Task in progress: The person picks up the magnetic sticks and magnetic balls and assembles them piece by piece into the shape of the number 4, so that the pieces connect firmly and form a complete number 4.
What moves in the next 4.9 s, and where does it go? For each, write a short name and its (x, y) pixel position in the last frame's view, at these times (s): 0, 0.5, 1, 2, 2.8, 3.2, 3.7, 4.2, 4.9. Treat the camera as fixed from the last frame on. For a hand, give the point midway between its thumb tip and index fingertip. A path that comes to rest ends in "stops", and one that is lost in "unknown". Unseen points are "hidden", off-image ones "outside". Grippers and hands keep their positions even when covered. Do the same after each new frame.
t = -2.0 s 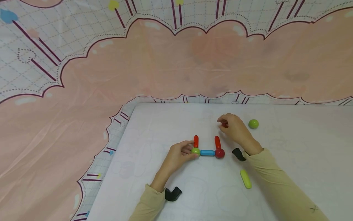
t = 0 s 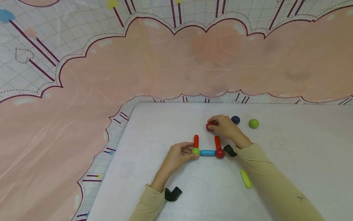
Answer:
red magnetic ball: (210, 126) (202, 128) (199, 130) (195, 131) stops
left hand: (193, 150) (193, 150) (193, 150) (192, 150) (191, 150) (191, 146) (201, 146) (211, 150) (215, 154)
right hand: (204, 125) (197, 126) (193, 128) (189, 129) (196, 127) (205, 123) (213, 120) (220, 121) (229, 121)

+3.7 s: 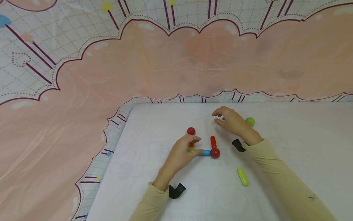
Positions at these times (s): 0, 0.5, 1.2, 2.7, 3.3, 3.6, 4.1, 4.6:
dark blue magnetic ball: (231, 119) (231, 119) (232, 119) (215, 127) (213, 129) stops
left hand: (198, 145) (208, 149) (212, 153) stops
right hand: (210, 119) (217, 120) (226, 120) (210, 127) (208, 129) stops

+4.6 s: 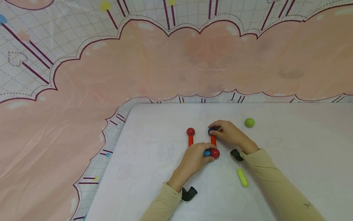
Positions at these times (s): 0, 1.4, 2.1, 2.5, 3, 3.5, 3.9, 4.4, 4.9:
yellow-green magnetic stick: (243, 178) (243, 178) (243, 178) (243, 178) (243, 178) (243, 178) (242, 178) (240, 178) (233, 176)
right hand: (205, 131) (210, 131) (220, 139) (228, 145) (231, 155) (233, 167) (234, 176) (233, 176) (227, 173)

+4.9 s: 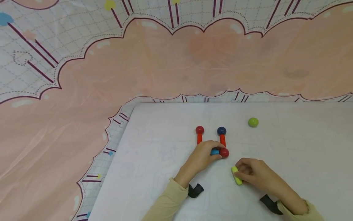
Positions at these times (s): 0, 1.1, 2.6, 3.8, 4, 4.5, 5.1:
yellow-green magnetic stick: (237, 176) (227, 167) stops
right hand: (230, 173) (222, 165) (222, 163) (235, 149) (237, 146) (239, 138) (240, 129)

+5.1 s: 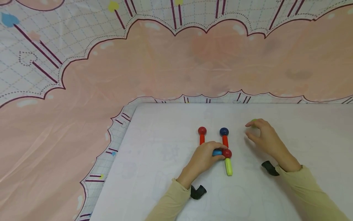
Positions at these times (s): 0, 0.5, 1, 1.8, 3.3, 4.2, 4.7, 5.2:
magnetic stick and ball assembly: (217, 153) (217, 153) (217, 153) (219, 153) (219, 152) (218, 146) (217, 144) (217, 142)
red magnetic ball: (202, 131) (202, 131) (202, 131) (202, 131) (202, 131) (202, 127) (201, 125) (201, 124)
dark blue magnetic ball: (224, 131) (224, 132) (224, 132) (224, 132) (224, 131) (223, 127) (223, 125) (223, 124)
yellow-green magnetic stick: (228, 167) (228, 167) (229, 167) (229, 167) (229, 166) (229, 159) (229, 157) (228, 155)
green magnetic ball: (254, 122) (255, 124) (252, 126) (249, 131) (248, 139) (245, 153) (245, 160) (242, 165)
left hand: (222, 153) (222, 153) (222, 153) (223, 155) (223, 154) (222, 146) (222, 144) (222, 143)
right hand: (242, 131) (245, 125) (245, 128) (242, 131) (242, 139) (238, 153) (239, 161) (237, 165)

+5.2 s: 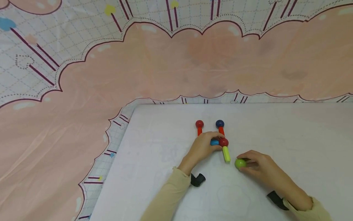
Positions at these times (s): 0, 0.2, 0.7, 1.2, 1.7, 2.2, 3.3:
green magnetic ball: (240, 164) (238, 165) (234, 167) (233, 167) (231, 168) (230, 172) (230, 175)
left hand: (220, 143) (220, 142) (220, 142) (221, 143) (222, 144) (223, 147) (209, 146)
right hand: (235, 165) (233, 166) (230, 168) (228, 168) (227, 170) (226, 171) (232, 154)

